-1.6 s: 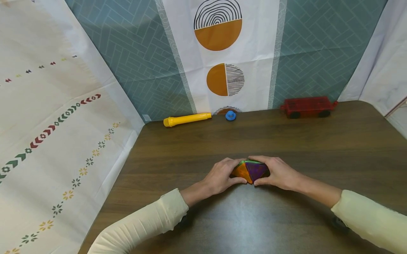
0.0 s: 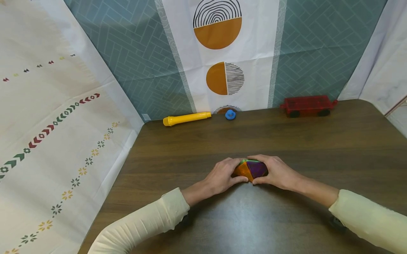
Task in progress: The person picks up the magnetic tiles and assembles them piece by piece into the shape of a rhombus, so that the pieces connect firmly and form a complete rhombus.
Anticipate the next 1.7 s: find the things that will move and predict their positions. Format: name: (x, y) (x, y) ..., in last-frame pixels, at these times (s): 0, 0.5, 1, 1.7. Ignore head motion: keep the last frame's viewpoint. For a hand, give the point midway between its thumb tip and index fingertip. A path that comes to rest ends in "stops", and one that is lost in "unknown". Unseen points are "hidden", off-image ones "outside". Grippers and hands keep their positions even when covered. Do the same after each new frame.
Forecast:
left hand: (245, 172) (242, 170) (237, 171) (234, 171)
right hand: (248, 170) (256, 168) (265, 166) (269, 165)

